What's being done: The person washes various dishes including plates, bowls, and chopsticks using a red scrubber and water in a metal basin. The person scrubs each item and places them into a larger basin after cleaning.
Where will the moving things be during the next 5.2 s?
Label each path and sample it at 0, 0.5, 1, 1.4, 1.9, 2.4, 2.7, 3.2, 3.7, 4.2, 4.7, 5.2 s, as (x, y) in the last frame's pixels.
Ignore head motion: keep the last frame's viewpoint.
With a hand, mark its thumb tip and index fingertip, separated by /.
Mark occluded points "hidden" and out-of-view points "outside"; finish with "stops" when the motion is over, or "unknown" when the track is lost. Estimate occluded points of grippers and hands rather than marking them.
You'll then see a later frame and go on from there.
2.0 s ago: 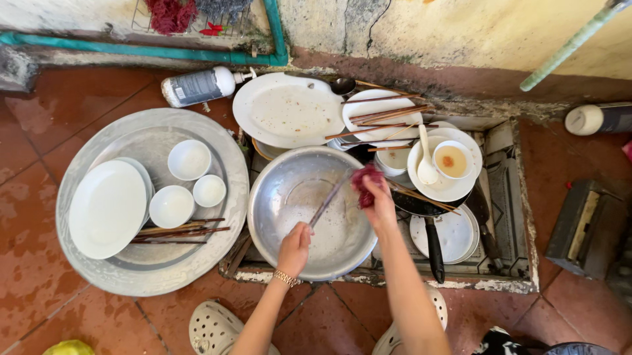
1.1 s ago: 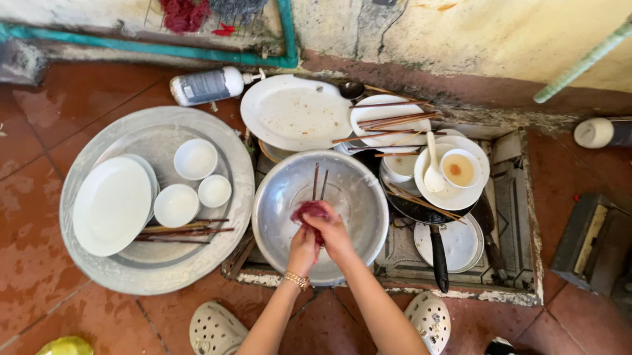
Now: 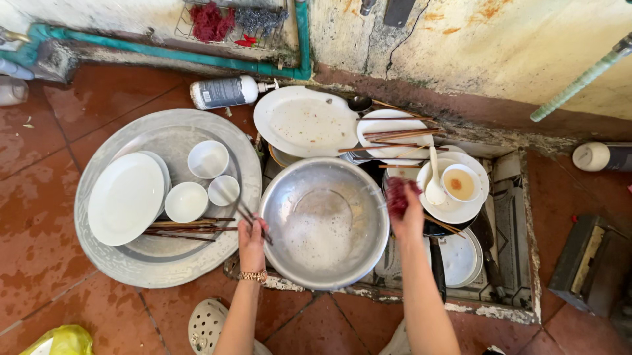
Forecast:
red mesh scrubber: (397, 196) (331, 241) (342, 253) stops
pair of dark chopsticks: (247, 216) (182, 247) stops
bundle of brown wooden chopsticks: (397, 135) (397, 135) (397, 135) (397, 135) (397, 135) (397, 135) (407, 140) (407, 155) (432, 112) (431, 130) (382, 205) (370, 204)
left hand: (257, 221)/(258, 216) (209, 236)/(191, 244) (272, 222)/(260, 213) (331, 235)/(333, 229) (338, 231)/(340, 226) (336, 227)/(338, 222) (334, 226)/(336, 222) (332, 228)/(334, 224) (336, 225)/(339, 221) (352, 227)/(352, 221) (372, 220)/(382, 218) (358, 218)/(365, 232)
right hand: (407, 189)/(407, 185) (337, 229)/(333, 224) (352, 221)/(347, 221) (408, 194)/(405, 193) (411, 177)/(412, 162) (407, 177)/(403, 167) (406, 163)/(406, 143) (400, 158)/(398, 153) (421, 114)/(424, 119) (427, 123)/(430, 130) (378, 182)/(380, 188) (406, 172)/(416, 171)

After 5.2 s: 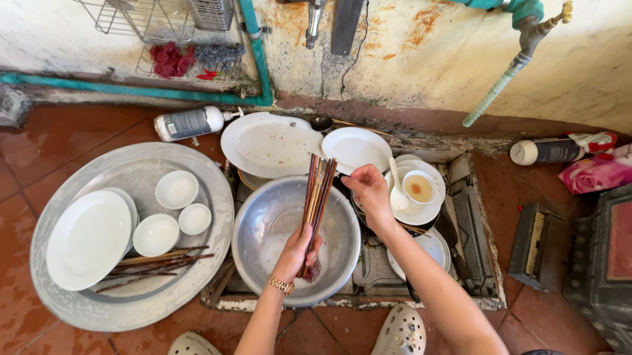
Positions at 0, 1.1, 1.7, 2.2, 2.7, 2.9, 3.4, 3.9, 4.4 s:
bundle of brown wooden chopsticks: (313, 210) (299, 214) (274, 210) (280, 207) (291, 199) (322, 192) (562, 221) (566, 242) (429, 195)
thin pale wooden skewers: hidden hidden (332, 162) (331, 170) (347, 165) (374, 173) outside outside hidden
left hand: (306, 225)/(315, 237) (298, 240)/(302, 236) (282, 235)/(278, 232) (284, 233)/(278, 222) (298, 227)/(294, 222) (324, 219)/(322, 220) (529, 249)/(523, 242) (536, 265)/(539, 250) (419, 219)/(417, 217)
right hand: (345, 179)/(354, 178) (323, 199)/(322, 199) (351, 165)/(348, 169) (329, 172)/(334, 168) (343, 170)/(346, 172) (368, 173)/(372, 175) outside outside (555, 185)/(547, 179)

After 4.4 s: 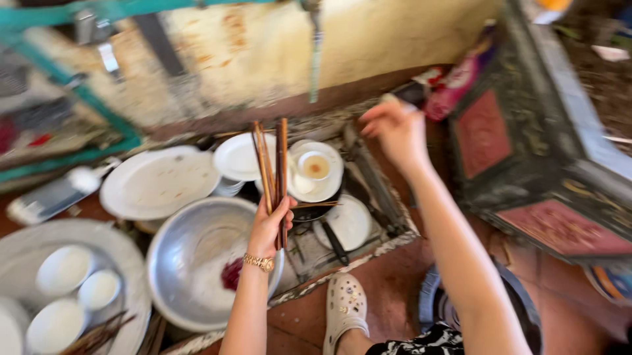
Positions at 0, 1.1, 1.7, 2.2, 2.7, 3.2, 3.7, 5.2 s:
red mesh scrubber: (233, 274) (221, 289) (235, 221) (228, 207) (220, 201) (196, 221) (185, 259) (227, 205)
bundle of brown wooden chopsticks: (275, 179) (187, 275) (217, 266) (205, 266) (216, 259) (199, 258) (199, 257) (225, 271)
left hand: (285, 202)/(285, 201) (197, 295)/(194, 286) (216, 285)/(223, 285) (209, 286)/(216, 288) (212, 276)/(229, 288) (208, 267)/(213, 268) (207, 267)/(209, 267) (231, 269)/(235, 284)
right hand: (382, 126)/(371, 123) (223, 294)/(213, 279) (231, 214)/(227, 212) (224, 201)/(224, 192) (214, 201)/(215, 190) (192, 231)/(191, 213) (189, 260)/(189, 242) (219, 209)/(220, 199)

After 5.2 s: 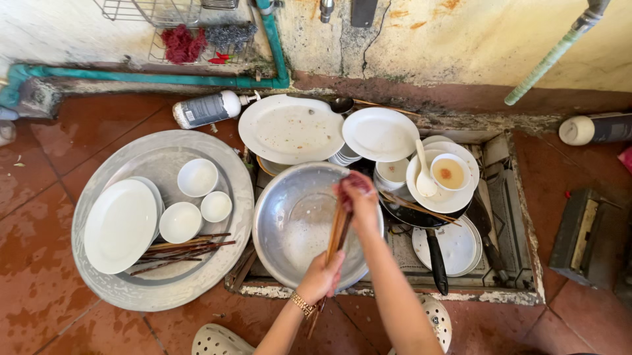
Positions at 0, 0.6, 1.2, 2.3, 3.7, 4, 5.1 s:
red mesh scrubber: (354, 186) (311, 217) (331, 217) (339, 209) (320, 225) (356, 175) (337, 201)
bundle of brown wooden chopsticks: (332, 251) (309, 244) (306, 225) (294, 214) (315, 236) (320, 245) (325, 203)
left hand: (339, 252)/(337, 268) (310, 235)/(314, 257) (314, 236)/(315, 232) (293, 220)/(303, 229) (322, 239)/(327, 245) (328, 248)/(330, 248) (278, 230)/(298, 220)
right hand: (345, 188)/(349, 177) (305, 220)/(307, 201) (346, 199)/(319, 191) (358, 201)/(339, 188) (309, 231)/(311, 216) (360, 163)/(355, 158) (326, 201)/(332, 189)

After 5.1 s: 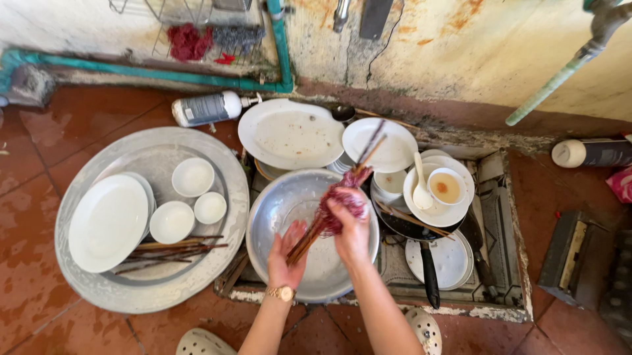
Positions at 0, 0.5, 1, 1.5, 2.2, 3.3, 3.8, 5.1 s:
red mesh scrubber: (341, 207) (327, 214) (376, 184) (304, 234) (315, 217) (365, 217) (349, 195) (345, 201)
bundle of brown wooden chopsticks: (329, 209) (320, 209) (310, 206) (306, 215) (317, 206) (323, 238) (331, 245) (314, 227)
left hand: (277, 233)/(297, 223) (321, 241)/(321, 225) (301, 234)/(312, 235) (308, 233)/(311, 231) (316, 251)/(312, 231) (298, 255)/(294, 244) (336, 254)/(331, 271) (305, 244)/(306, 251)
right hand: (331, 207)/(337, 195) (323, 222)/(323, 209) (416, 169)/(386, 158) (293, 238)/(297, 217) (303, 223)/(303, 218) (355, 234)/(347, 223) (344, 192)/(348, 184) (342, 193)/(346, 188)

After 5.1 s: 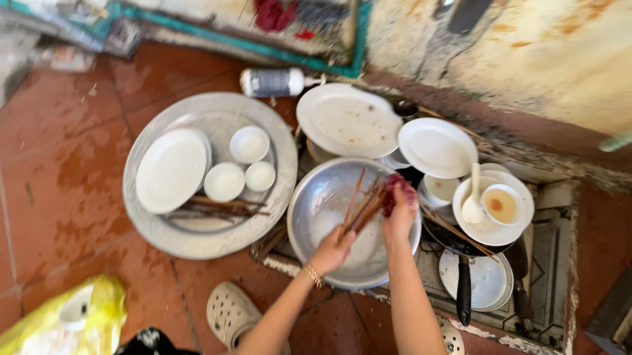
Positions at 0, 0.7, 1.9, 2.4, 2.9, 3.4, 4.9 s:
red mesh scrubber: (395, 194) (351, 220) (351, 220) (342, 228) (354, 230) (406, 203) (369, 211)
bundle of brown wooden chopsticks: (361, 214) (222, 197) (218, 205) stops
pair of light wooden chopsticks: (460, 235) (460, 235) (400, 234) (315, 204) (348, 202) (357, 199) (373, 200)
left hand: (351, 228)/(349, 235) (230, 193)/(197, 202) (365, 235)/(371, 214) (317, 227)/(312, 216) (337, 223)/(344, 236) (348, 223)/(352, 234) (356, 224)/(363, 235)
right hand: (398, 186)/(402, 182) (367, 214)/(367, 209) (390, 237)/(384, 234) (331, 251)/(332, 225) (354, 223)/(353, 216) (426, 196)/(410, 190) (370, 211)/(370, 199)

